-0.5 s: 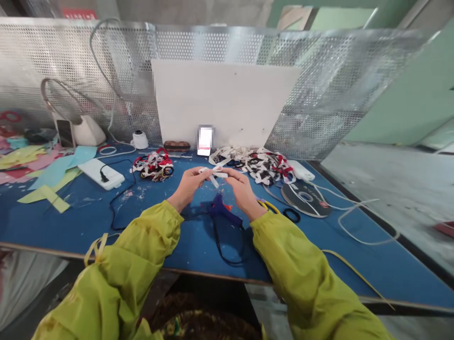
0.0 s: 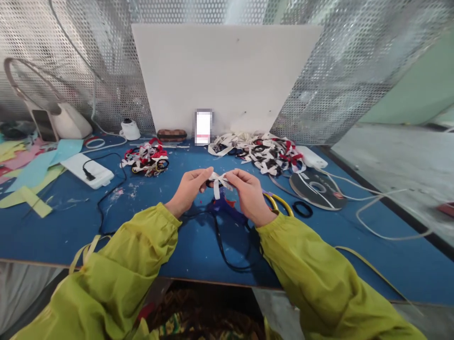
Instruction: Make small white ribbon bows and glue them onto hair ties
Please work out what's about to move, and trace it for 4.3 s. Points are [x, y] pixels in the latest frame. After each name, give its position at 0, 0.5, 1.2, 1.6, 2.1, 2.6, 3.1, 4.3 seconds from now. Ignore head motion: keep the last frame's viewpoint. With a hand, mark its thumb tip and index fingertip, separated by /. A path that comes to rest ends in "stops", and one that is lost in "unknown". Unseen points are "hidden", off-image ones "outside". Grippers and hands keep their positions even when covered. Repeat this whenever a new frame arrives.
white ribbon bow on black hair tie: [218, 180] [218, 188] [222, 186] [218, 187] [218, 189] [218, 190] [219, 188] [219, 184]
left hand: [218, 169]/[214, 185] [229, 189]/[222, 192] [224, 177]/[222, 185] [221, 179]/[219, 186] [219, 179]/[217, 187] [217, 180]/[217, 187] [217, 178]/[218, 183] [216, 175]/[214, 180]
right hand: [224, 174]/[226, 180] [225, 177]/[228, 184] [229, 178]/[224, 178] [225, 180]/[224, 181] [225, 182]/[222, 185] [226, 183]/[222, 187] [225, 181]/[224, 185] [227, 179]/[227, 183]

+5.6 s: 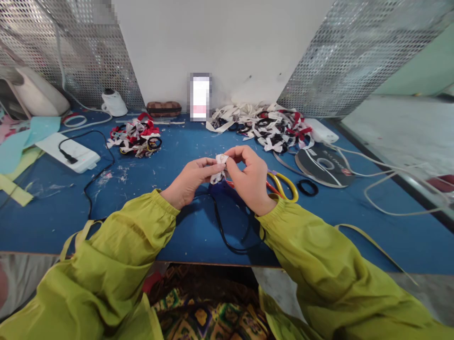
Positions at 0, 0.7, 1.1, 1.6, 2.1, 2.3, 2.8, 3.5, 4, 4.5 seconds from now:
white ribbon bow on black hair tie: [219, 168] [218, 168] [215, 166] [216, 168] [216, 166] [215, 166] [214, 173] [224, 156] [214, 149] [217, 158]
left hand: [229, 164]/[223, 166] [229, 164]/[225, 168] [218, 156]/[218, 162] [220, 156]/[218, 159] [216, 150]/[209, 160] [218, 148]/[210, 161] [219, 155]/[213, 161] [228, 161]/[222, 170] [219, 155]/[219, 159] [218, 157]/[220, 163]
right hand: [229, 159]/[225, 158] [228, 163]/[226, 161] [227, 163]/[223, 164] [227, 162]/[223, 161] [226, 163]/[228, 163] [225, 165]/[229, 165] [215, 162]/[222, 166] [231, 150]/[234, 148] [226, 160]/[224, 164] [227, 158]/[225, 162]

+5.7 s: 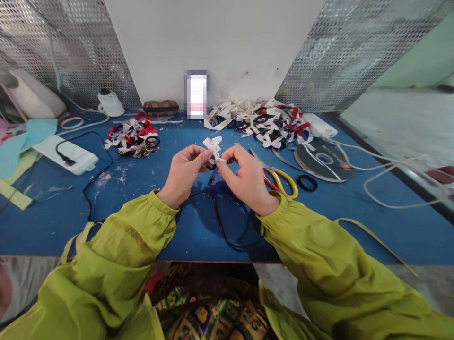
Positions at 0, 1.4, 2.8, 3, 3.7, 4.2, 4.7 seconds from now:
white ribbon bow on black hair tie: [214, 150] [218, 161] [219, 160] [218, 163] [215, 164] [217, 161] [215, 166]
left hand: [217, 149]/[209, 158] [226, 169]/[213, 165] [220, 147]/[216, 167] [217, 152]/[214, 162] [214, 150]/[209, 155] [218, 157]/[212, 158] [218, 157]/[217, 152]

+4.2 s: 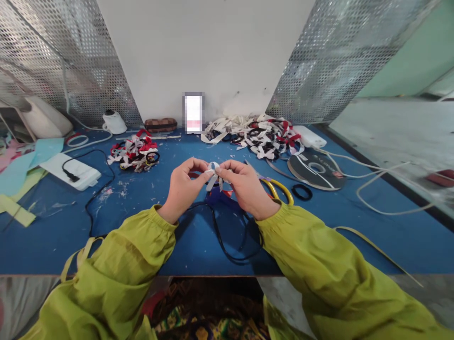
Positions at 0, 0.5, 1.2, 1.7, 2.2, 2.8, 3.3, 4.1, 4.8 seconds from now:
left hand: [214, 171]/[209, 172] [214, 171]/[214, 166] [213, 174]/[212, 166] [205, 176]/[205, 177] [210, 166]/[208, 168] [214, 169]/[211, 176] [214, 167]/[208, 171] [213, 165]/[204, 173] [212, 168]/[208, 165]
right hand: [214, 168]/[221, 173] [211, 169]/[219, 176] [210, 168]/[219, 177] [203, 178]/[214, 181] [212, 173]/[218, 177] [215, 171]/[217, 174] [213, 174]/[215, 173] [218, 170]/[216, 173] [209, 174]/[213, 174]

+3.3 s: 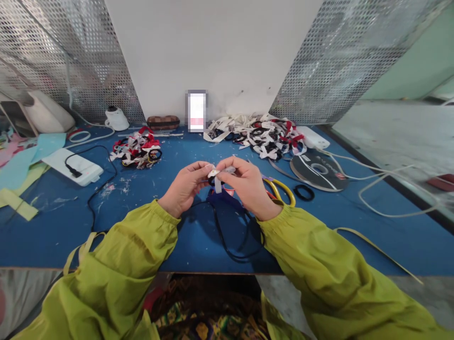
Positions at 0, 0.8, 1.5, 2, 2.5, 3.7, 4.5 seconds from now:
white ribbon bow on black hair tie: [216, 178] [214, 175] [213, 174] [213, 176] [214, 172] [222, 218] [215, 177]
right hand: [216, 172]/[218, 171] [221, 168]/[219, 171] [213, 171]/[216, 172] [214, 170]/[217, 172] [215, 172]/[218, 167] [231, 222]/[232, 222] [220, 171]/[226, 175]

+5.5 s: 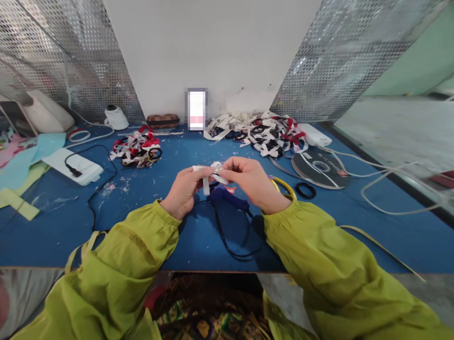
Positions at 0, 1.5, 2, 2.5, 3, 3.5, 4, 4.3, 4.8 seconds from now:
white ribbon strip: hidden hidden hidden hidden hidden [300, 80] [261, 117] [218, 138] [204, 151]
left hand: [218, 168]/[214, 170] [152, 140]/[153, 142] [194, 157]/[193, 158] [202, 166]/[202, 172] [201, 166]/[203, 172] [200, 159]/[200, 173] [219, 131]/[220, 117] [216, 139]/[218, 157] [179, 149]/[174, 164]
right hand: [215, 171]/[224, 175] [217, 167]/[220, 173] [217, 167]/[219, 172] [255, 128]/[250, 133] [256, 119]/[260, 125] [333, 33]/[309, 62] [275, 101]/[267, 103] [231, 150]/[228, 142] [231, 148]/[229, 149]

